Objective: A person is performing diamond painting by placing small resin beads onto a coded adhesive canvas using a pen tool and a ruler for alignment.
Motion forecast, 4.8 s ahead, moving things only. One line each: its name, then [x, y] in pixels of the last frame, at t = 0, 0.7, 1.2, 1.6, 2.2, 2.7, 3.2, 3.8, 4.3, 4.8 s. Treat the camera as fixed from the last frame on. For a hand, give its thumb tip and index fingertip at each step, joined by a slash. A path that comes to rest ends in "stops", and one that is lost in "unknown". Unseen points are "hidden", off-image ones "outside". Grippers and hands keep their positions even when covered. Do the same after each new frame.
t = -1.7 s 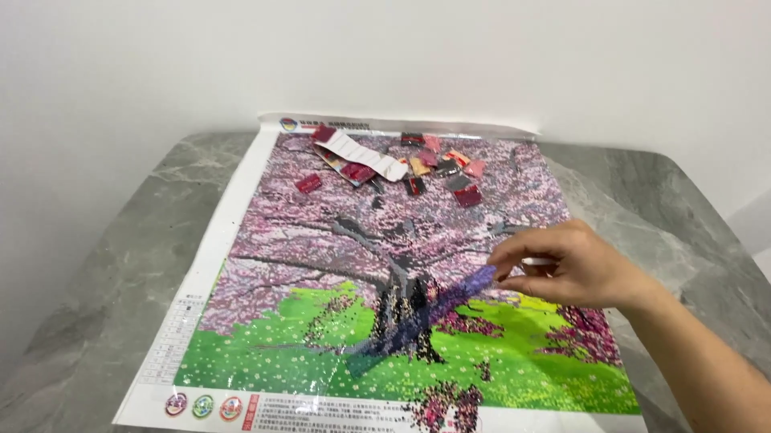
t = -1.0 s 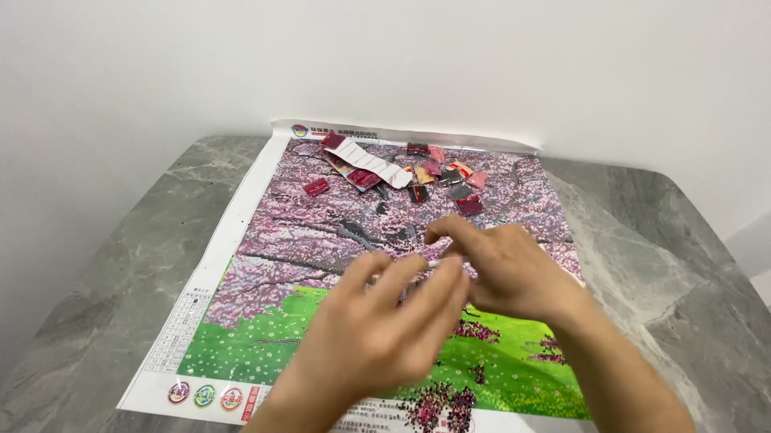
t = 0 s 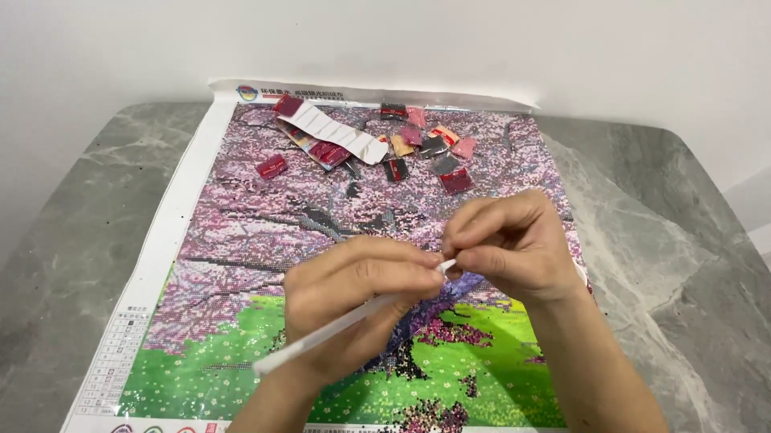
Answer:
translucent white diamond painting pen: [354, 316] [357, 338] [359, 319] [348, 303] [338, 307] [338, 315] [347, 309] [347, 309] [358, 313] [365, 309]
left hand: [433, 289]/[437, 284] [432, 313]/[420, 323] [434, 310]/[412, 307] [421, 302]/[392, 288] [429, 309]/[403, 302] [434, 330]/[403, 315] [438, 323]/[406, 312] [439, 324]/[408, 312] [438, 325]/[404, 307] [434, 319]/[400, 301]
right hand: [459, 264]/[454, 246] [465, 293]/[491, 239] [463, 294]/[485, 245] [460, 297]/[480, 248] [455, 303]/[462, 263] [472, 333]/[471, 298] [477, 343]/[481, 309] [476, 341]/[481, 307] [472, 342]/[482, 310] [469, 340]/[478, 311]

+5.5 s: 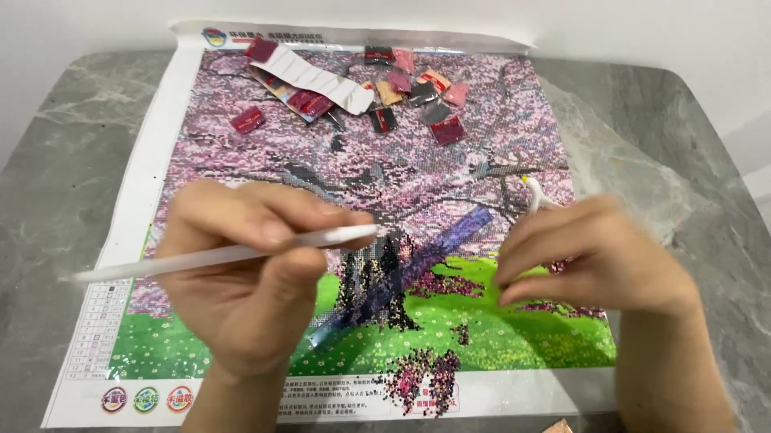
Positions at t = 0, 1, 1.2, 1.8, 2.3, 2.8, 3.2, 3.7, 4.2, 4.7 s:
translucent white diamond painting pen: [229, 254] [471, 287] [466, 296] [458, 294] [474, 303] [475, 309] [455, 280] [438, 253] [300, 227] [273, 236]
left hand: [312, 255]/[283, 233] [484, 304]/[494, 298] [474, 307]/[482, 306] [473, 303]/[477, 302] [482, 304]/[484, 306] [481, 310]/[487, 307] [479, 306]/[481, 294] [472, 284]/[456, 262] [367, 270]/[341, 234] [351, 282]/[327, 244]
right hand: [508, 304]/[505, 282] [506, 308]/[499, 301] [502, 293]/[494, 287] [504, 298]/[498, 291] [496, 328]/[495, 315] [496, 329]/[495, 316] [501, 320]/[500, 310] [510, 313]/[521, 293] [454, 276]/[460, 244] [436, 317]/[430, 265]

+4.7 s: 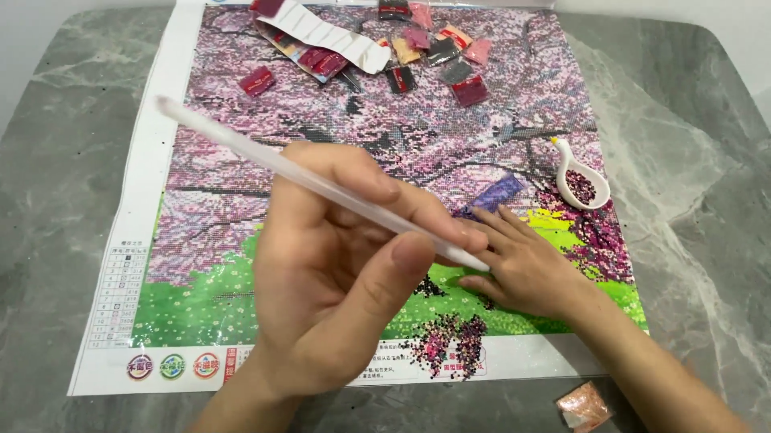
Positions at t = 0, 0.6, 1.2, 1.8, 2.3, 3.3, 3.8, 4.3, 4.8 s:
translucent white diamond painting pen: [323, 185] [414, 166] [410, 179] [413, 184] [422, 192] [421, 186] [424, 187] [403, 174] [446, 222]
translucent blue-green ruler: [440, 244] [458, 269] [467, 254] [464, 254] [465, 250] [467, 244] [465, 243] [475, 251] [475, 259]
left hand: [413, 239]/[384, 196] [446, 185]/[439, 173] [447, 192]/[442, 184] [440, 195]/[438, 189] [440, 202]/[443, 195] [439, 202]/[441, 194] [438, 201]/[443, 195] [435, 186]/[433, 182] [489, 236]/[495, 232]
right hand: [459, 288]/[452, 235] [463, 311]/[466, 267] [465, 303]/[468, 262] [463, 302]/[467, 264] [463, 299]/[468, 263] [465, 296]/[468, 263] [465, 296]/[468, 263] [540, 249]/[538, 237] [526, 289]/[521, 287]

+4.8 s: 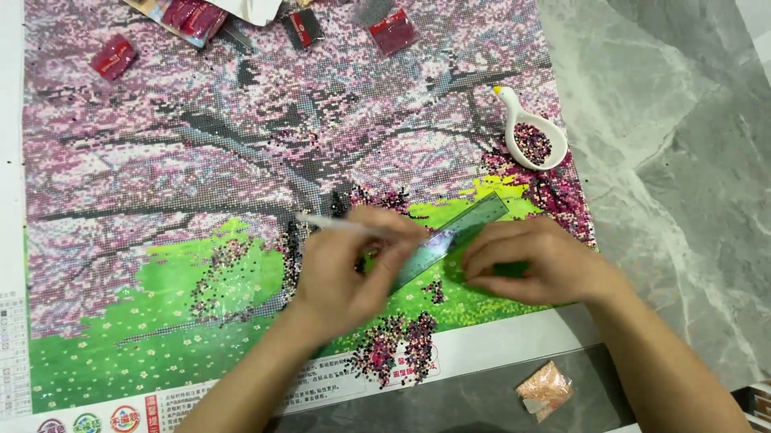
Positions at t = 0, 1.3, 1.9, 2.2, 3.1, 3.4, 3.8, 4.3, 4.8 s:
translucent white diamond painting pen: [355, 229] [410, 317] [398, 281] [404, 292] [400, 289] [404, 302] [407, 301] [409, 274] [403, 260]
left hand: [411, 237]/[417, 233] [459, 312]/[456, 301] [453, 294]/[438, 287] [459, 303]/[447, 291] [456, 293]/[438, 292] [461, 302]/[447, 300] [466, 305]/[449, 295] [453, 284]/[434, 284] [441, 271]/[432, 270]
right hand: [469, 281]/[464, 278] [484, 305]/[494, 275] [498, 305]/[498, 270] [497, 302]/[497, 270] [493, 305]/[501, 270] [494, 309]/[503, 272] [487, 306]/[495, 266] [486, 310]/[491, 269] [490, 309]/[488, 270]

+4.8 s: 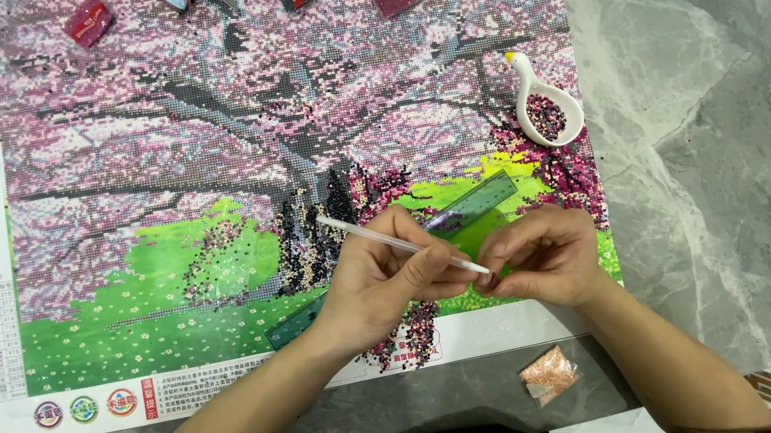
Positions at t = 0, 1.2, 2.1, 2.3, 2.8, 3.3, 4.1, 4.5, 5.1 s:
translucent white diamond painting pen: [404, 244] [406, 258] [406, 252] [401, 241] [393, 253] [419, 264] [407, 250] stops
left hand: [445, 256]/[435, 255] [458, 280]/[463, 267] [452, 271]/[458, 264] [438, 250]/[438, 248] [450, 270]/[433, 260] [437, 280]/[434, 263] [426, 267]/[430, 267] stops
right hand: [497, 296]/[496, 254] [508, 289]/[506, 263] [509, 284]/[505, 253] [503, 295]/[500, 245] [497, 298]/[500, 234] [500, 215]/[504, 176] [444, 231]/[436, 225] stops

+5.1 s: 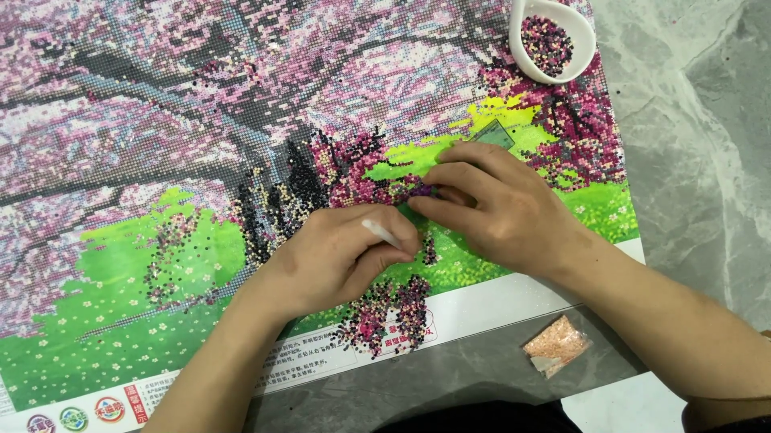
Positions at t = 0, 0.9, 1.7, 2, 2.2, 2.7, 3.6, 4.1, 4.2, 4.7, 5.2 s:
translucent white diamond painting pen: [385, 236] [255, 169] [287, 165] [258, 159] [171, 185] [129, 308] [232, 299] [240, 302] [235, 303] [231, 294] [243, 293]
translucent blue-green ruler: [379, 224] [386, 256] [391, 258] [392, 258] [391, 256] [390, 260] stops
left hand: [406, 249]/[406, 251] [318, 208]/[299, 182] [342, 183]/[335, 174] [327, 178]/[315, 166] [287, 197]/[269, 179] [215, 286]/[188, 280] [269, 284]/[254, 287] [271, 288]/[263, 288] [269, 287]/[259, 291] [270, 284]/[260, 284] [281, 286]/[265, 284]
right hand: [423, 204]/[418, 197] [423, 199]/[412, 203] [424, 202]/[405, 208] [424, 201]/[403, 208] [419, 196]/[403, 201] [407, 198]/[389, 204] [413, 190]/[392, 200] stops

